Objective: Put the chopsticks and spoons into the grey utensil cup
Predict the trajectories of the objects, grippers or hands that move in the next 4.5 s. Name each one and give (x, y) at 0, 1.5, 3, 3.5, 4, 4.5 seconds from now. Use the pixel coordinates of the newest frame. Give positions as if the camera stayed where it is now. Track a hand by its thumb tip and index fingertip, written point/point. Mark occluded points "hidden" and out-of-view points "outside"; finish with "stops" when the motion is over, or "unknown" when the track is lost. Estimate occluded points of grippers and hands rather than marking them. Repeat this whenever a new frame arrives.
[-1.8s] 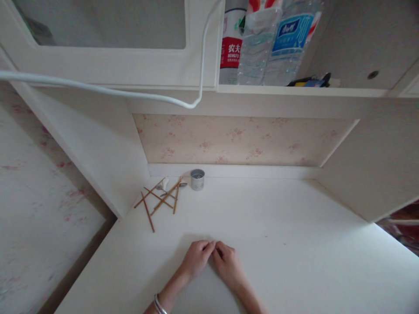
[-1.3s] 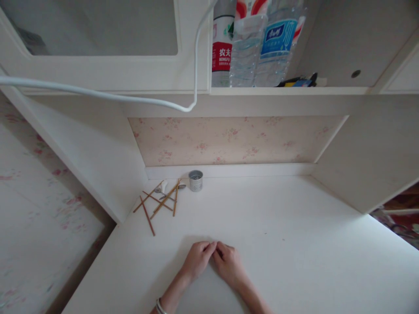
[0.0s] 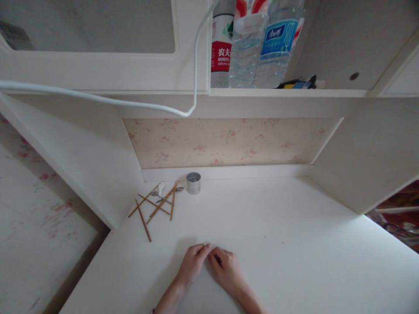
large metal spoon: (172, 194) (172, 194) (172, 194) (172, 194) (177, 192) (179, 217)
slim metal spoon: (162, 199) (162, 199) (162, 199) (162, 199) (164, 219) (166, 243)
light wooden chopstick: (173, 202) (173, 202) (173, 202) (173, 202) (174, 195) (174, 218)
light wooden chopstick: (161, 205) (161, 205) (161, 205) (164, 200) (168, 209) (172, 218)
reddish-brown chopstick: (143, 220) (143, 220) (143, 220) (143, 220) (163, 217) (153, 259)
brown wooden chopstick: (144, 200) (144, 200) (144, 200) (147, 195) (154, 198) (152, 220)
left hand: (210, 243)/(207, 260) (210, 243)/(203, 259) (162, 201)/(155, 195) (169, 192)/(161, 186) (174, 195)/(172, 194) (174, 222)/(173, 218)

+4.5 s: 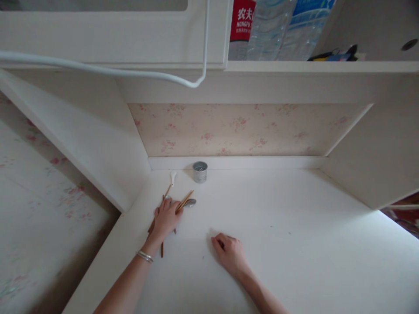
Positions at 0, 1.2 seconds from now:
large metal spoon: (185, 205) (180, 224)
slim metal spoon: (174, 229) (168, 241)
light wooden chopstick: (181, 206) (172, 236)
light wooden chopstick: (179, 206) (170, 235)
reddish-brown chopstick: (162, 242) (159, 259)
brown wooden chopstick: (160, 207) (137, 278)
left hand: (181, 209)/(180, 205) (182, 195)/(183, 193)

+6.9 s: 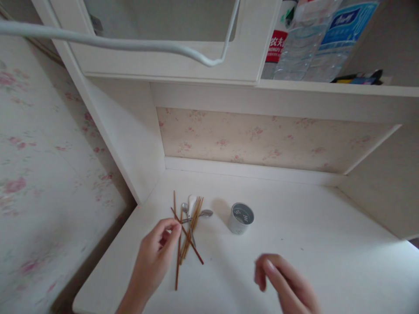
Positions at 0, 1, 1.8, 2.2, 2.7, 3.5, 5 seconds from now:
light wooden chopstick: (193, 229) (198, 224) (274, 194) (257, 197) (248, 201) stops
light wooden chopstick: (191, 227) (194, 219) (198, 220) (199, 219) (200, 219) (203, 217) (237, 194)
left hand: (173, 228)/(174, 224) (188, 238)/(188, 233) (192, 236)/(188, 234) (191, 235)/(189, 234) (192, 235)/(189, 234) (198, 227)/(195, 231) (238, 201)/(236, 201)
right hand: (261, 261)/(254, 270) (201, 218)/(201, 225) (266, 197)/(263, 197) (250, 203)/(247, 205) (248, 207)/(249, 201) (231, 229)/(242, 215) (232, 231)/(241, 214)

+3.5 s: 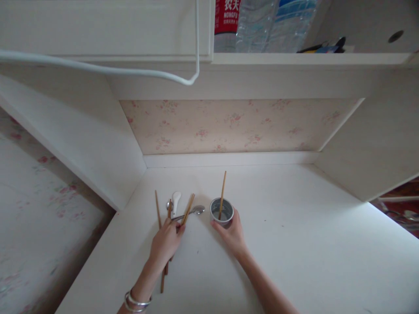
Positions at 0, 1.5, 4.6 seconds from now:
grey utensil cup: (222, 213) (221, 214) (220, 223)
light wooden chopstick: (186, 215) (215, 187) (224, 205)
light wooden chopstick: (170, 218) (170, 218) (233, 187)
left hand: (182, 225)/(180, 229) (218, 194)/(217, 194) (227, 234)/(220, 210)
right hand: (214, 222)/(225, 205) (215, 224)/(223, 205) (225, 194)/(227, 188)

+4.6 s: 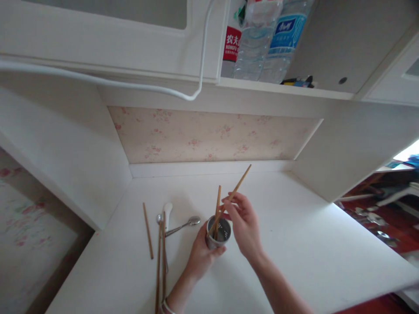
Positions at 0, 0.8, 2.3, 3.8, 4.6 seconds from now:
light wooden chopstick: (232, 196) (221, 213) (222, 219) stops
reddish-brown chopstick: (164, 266) (164, 266) (165, 255) (218, 206) (219, 209)
left hand: (227, 245)/(217, 220) (228, 252)/(217, 223) (167, 254)/(165, 260) (218, 218)/(218, 217) (221, 214)/(220, 215)
right hand: (226, 204)/(227, 198) (224, 211)/(219, 215) (215, 249)/(222, 225) stops

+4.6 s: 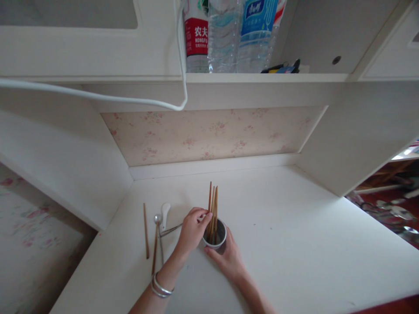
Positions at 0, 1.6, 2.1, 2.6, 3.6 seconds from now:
reddish-brown chopstick: (209, 208) (207, 221) stops
brown wooden chopstick: (155, 256) (146, 272) (146, 252) (220, 201) (216, 214)
right hand: (210, 248)/(216, 222) (149, 274)/(146, 259) (148, 266)/(142, 250) (217, 210)/(217, 203) (215, 218)/(212, 222)

